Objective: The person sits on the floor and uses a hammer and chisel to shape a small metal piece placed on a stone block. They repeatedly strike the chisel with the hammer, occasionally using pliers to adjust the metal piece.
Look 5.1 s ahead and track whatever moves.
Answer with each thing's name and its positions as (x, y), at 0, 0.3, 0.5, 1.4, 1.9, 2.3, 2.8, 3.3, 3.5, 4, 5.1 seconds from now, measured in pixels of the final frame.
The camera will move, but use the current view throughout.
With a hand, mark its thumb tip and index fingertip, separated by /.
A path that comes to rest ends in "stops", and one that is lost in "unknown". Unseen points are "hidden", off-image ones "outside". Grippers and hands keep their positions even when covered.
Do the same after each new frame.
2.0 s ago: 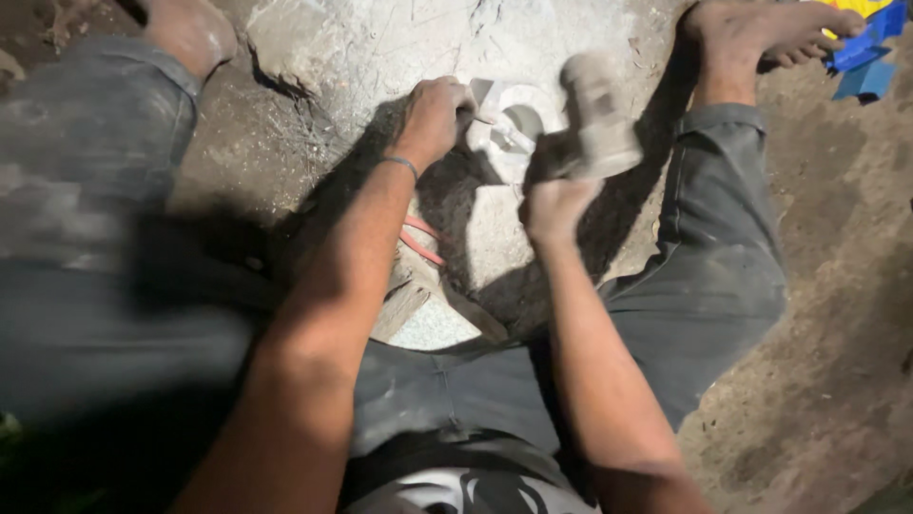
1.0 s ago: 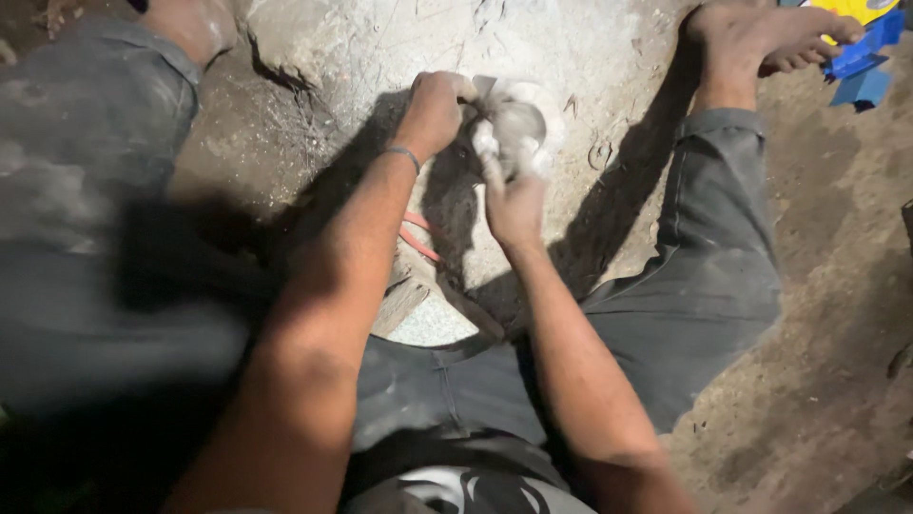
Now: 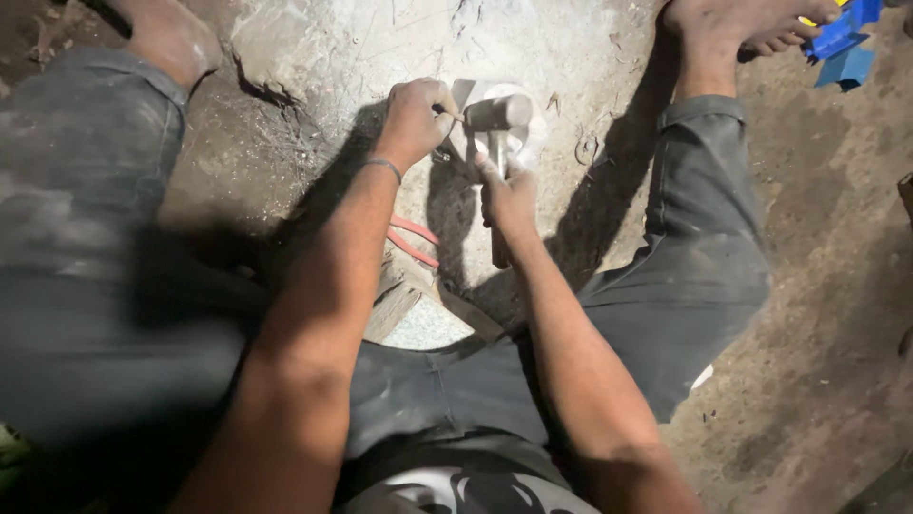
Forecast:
steel hammer: (498, 150) (503, 153) (495, 149) (491, 144) (474, 200) (452, 212) (452, 212) (452, 212) (452, 212) (452, 212) (463, 223)
short copper-coloured strip: (458, 117) (455, 119) (457, 119) (476, 117) (488, 115) (505, 136) (504, 136) (504, 132) (504, 131) (505, 127) (469, 110)
left hand: (446, 112)/(451, 109) (446, 114)/(452, 111) (451, 115)/(450, 111) (446, 103)/(437, 109) (474, 118)/(481, 127) (492, 128)/(493, 138) (426, 62)/(429, 62) (428, 67)/(422, 77) (437, 63)/(431, 67) (491, 125)/(496, 117) (451, 108)/(459, 102)
right hand: (484, 155)/(484, 169) (492, 154)/(495, 168) (475, 157)/(477, 179) (477, 153)/(485, 148) (479, 180)/(486, 175) (508, 137)/(512, 135) (499, 146)/(509, 150) (497, 155)/(504, 152) (500, 146)/(508, 144) (511, 143)/(524, 140) (461, 222)/(472, 239)

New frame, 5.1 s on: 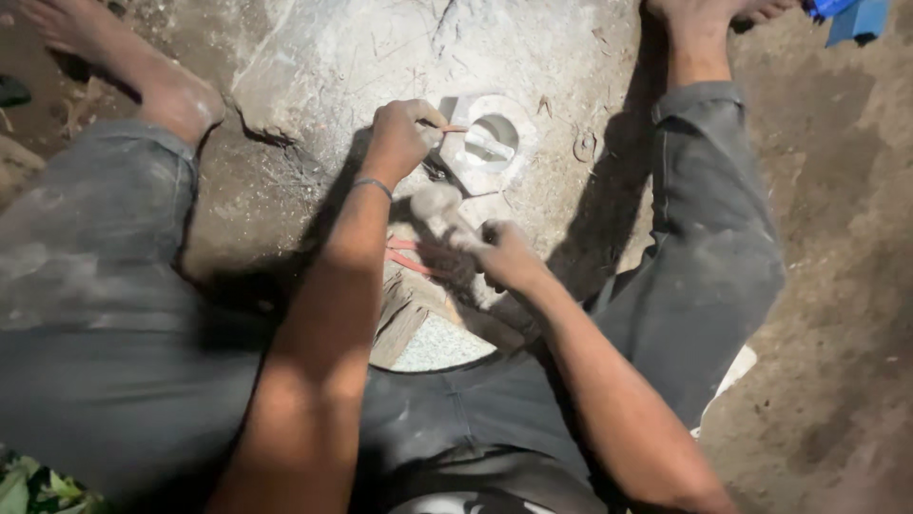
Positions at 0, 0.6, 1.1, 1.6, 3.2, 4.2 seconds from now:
steel hammer: (464, 237) (508, 137) (494, 165) (463, 206) (431, 251) (431, 251)
left hand: (435, 130)/(441, 123) (429, 133)/(436, 123) (428, 135)/(434, 126) (423, 123)/(424, 121) (381, 32)/(352, 5) (370, 50)/(392, 31)
right hand: (461, 236)/(475, 251) (477, 170)/(479, 173) (472, 174)/(477, 185) (454, 223)/(475, 222) (489, 170)/(499, 169) (477, 169)/(487, 175)

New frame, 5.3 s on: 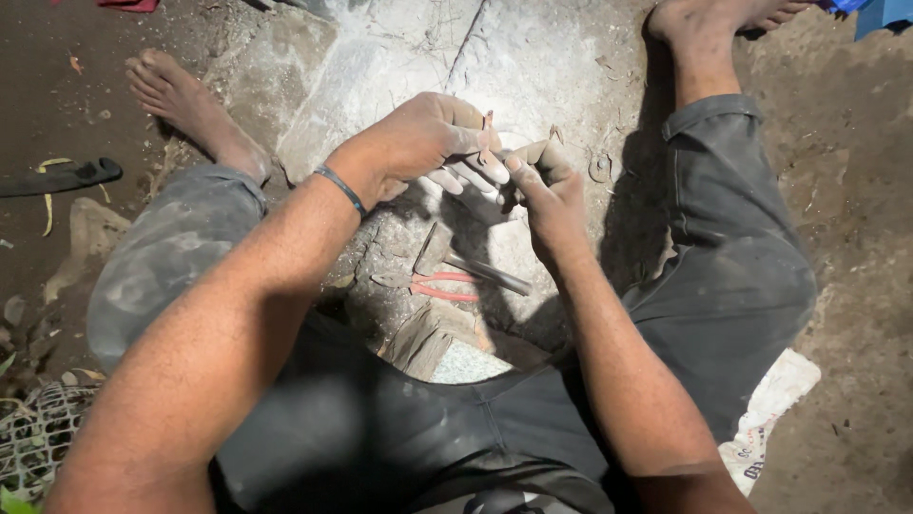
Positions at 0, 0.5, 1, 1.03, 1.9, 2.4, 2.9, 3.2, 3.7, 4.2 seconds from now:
red-handled pliers: (428, 284) (418, 293) (419, 300) (420, 301) (496, 162) (482, 169) (481, 163) (481, 169) (465, 175) (450, 260)
short copper-coloured strip: (486, 131) (484, 124) (467, 93) (467, 91) (441, 35) (460, 78) (468, 70) (467, 64) (442, 59) hidden
left hand: (490, 137)/(494, 156) (488, 137)/(490, 145) (473, 103)/(478, 115) (472, 99)/(476, 113) (445, 46)/(449, 43) (456, 63)/(456, 60) (463, 68)/(459, 57) (465, 68)/(462, 58) (451, 50)/(458, 54) outside
right hand: (511, 164)/(508, 168) (426, 304)/(433, 286) (430, 315)/(452, 312) (429, 315)/(452, 312) (483, 229)/(471, 222) (472, 210)/(474, 200) (473, 206)/(483, 196) (467, 205)/(484, 212) (448, 216)/(457, 251) (430, 293)/(440, 317)

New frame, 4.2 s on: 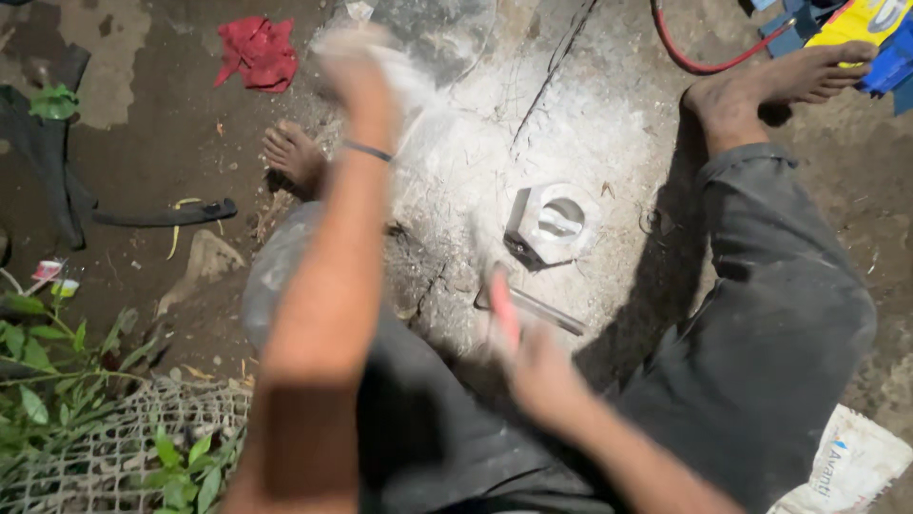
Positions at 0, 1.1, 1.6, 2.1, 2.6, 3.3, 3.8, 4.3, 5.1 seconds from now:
red-handled pliers: (499, 293) (487, 323) (519, 329) stops
curved metal strip: (652, 221) (652, 221) (652, 221) (652, 221) (652, 221) (652, 221) (652, 221) (666, 226) (570, 184)
left hand: (365, 49)/(370, 58) (413, 89)/(397, 93) (461, 179)/(460, 163) (543, 216)/(560, 157) (421, 168)/(422, 140) (497, 191)/(494, 155) (481, 163)/(461, 140) (470, 188)/(471, 153) (550, 209)/(543, 187)
right hand: (483, 321)/(491, 344) (500, 288)/(512, 285) (520, 224)/(515, 237) unknown

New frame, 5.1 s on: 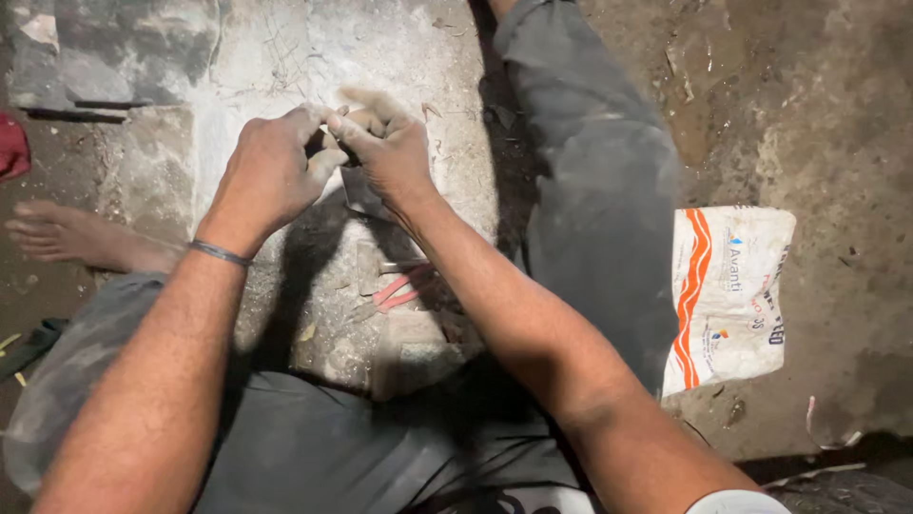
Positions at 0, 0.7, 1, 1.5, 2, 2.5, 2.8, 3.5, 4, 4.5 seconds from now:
steel hammer: (397, 267) (405, 276) (403, 275) (416, 277) (480, 171) (471, 174) (526, 140) (478, 173) (466, 173) (479, 171)
curved metal strip: (328, 120) (304, 103) (291, 119) (302, 130) (414, 143) (413, 137) (415, 141) (408, 141) hidden hidden
left hand: (340, 156)/(322, 135) (284, 108)/(285, 104) (274, 121)/(270, 115) (286, 141)/(289, 134) (404, 145)/(402, 148) (405, 144)/(400, 146) (402, 145)/(399, 148) (404, 152)/(401, 144) (405, 154)/(405, 151) (392, 146)/(392, 134)
right hand: (332, 121)/(341, 94) (406, 303)/(413, 278) (401, 300)/(414, 274) (419, 289)/(425, 271) (456, 167)/(457, 169) (449, 187)/(465, 190) (489, 166)/(487, 149) (464, 194)/(481, 206) (461, 183)/(469, 177) (469, 192)/(489, 196)

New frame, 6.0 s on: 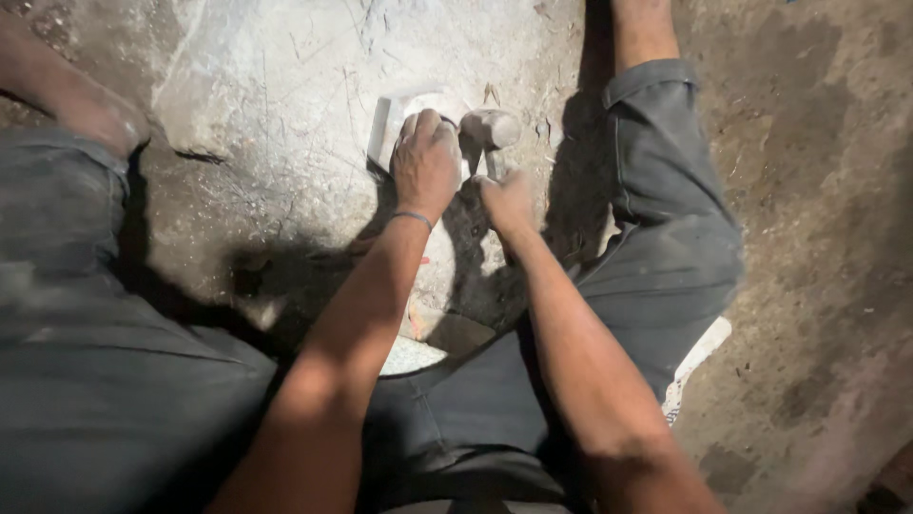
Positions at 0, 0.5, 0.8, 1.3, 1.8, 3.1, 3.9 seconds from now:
steel hammer: (494, 161) (500, 156) (507, 161) (532, 157) (515, 163) (550, 144) (633, 121)
curved metal strip: (449, 123) (458, 126) (464, 128) (468, 127) hidden hidden hidden
left hand: (449, 142)/(446, 142) (456, 147)/(449, 142) (458, 135)/(450, 137) (447, 146)/(447, 136) (447, 141)/(448, 139) (451, 135)/(451, 134) (457, 217)/(464, 200)
right hand: (482, 177)/(496, 193) (473, 167)/(488, 174) (483, 178)/(491, 187) (494, 164)/(502, 154) (485, 170)/(494, 172) (519, 136)/(525, 148) (612, 99)/(603, 117)

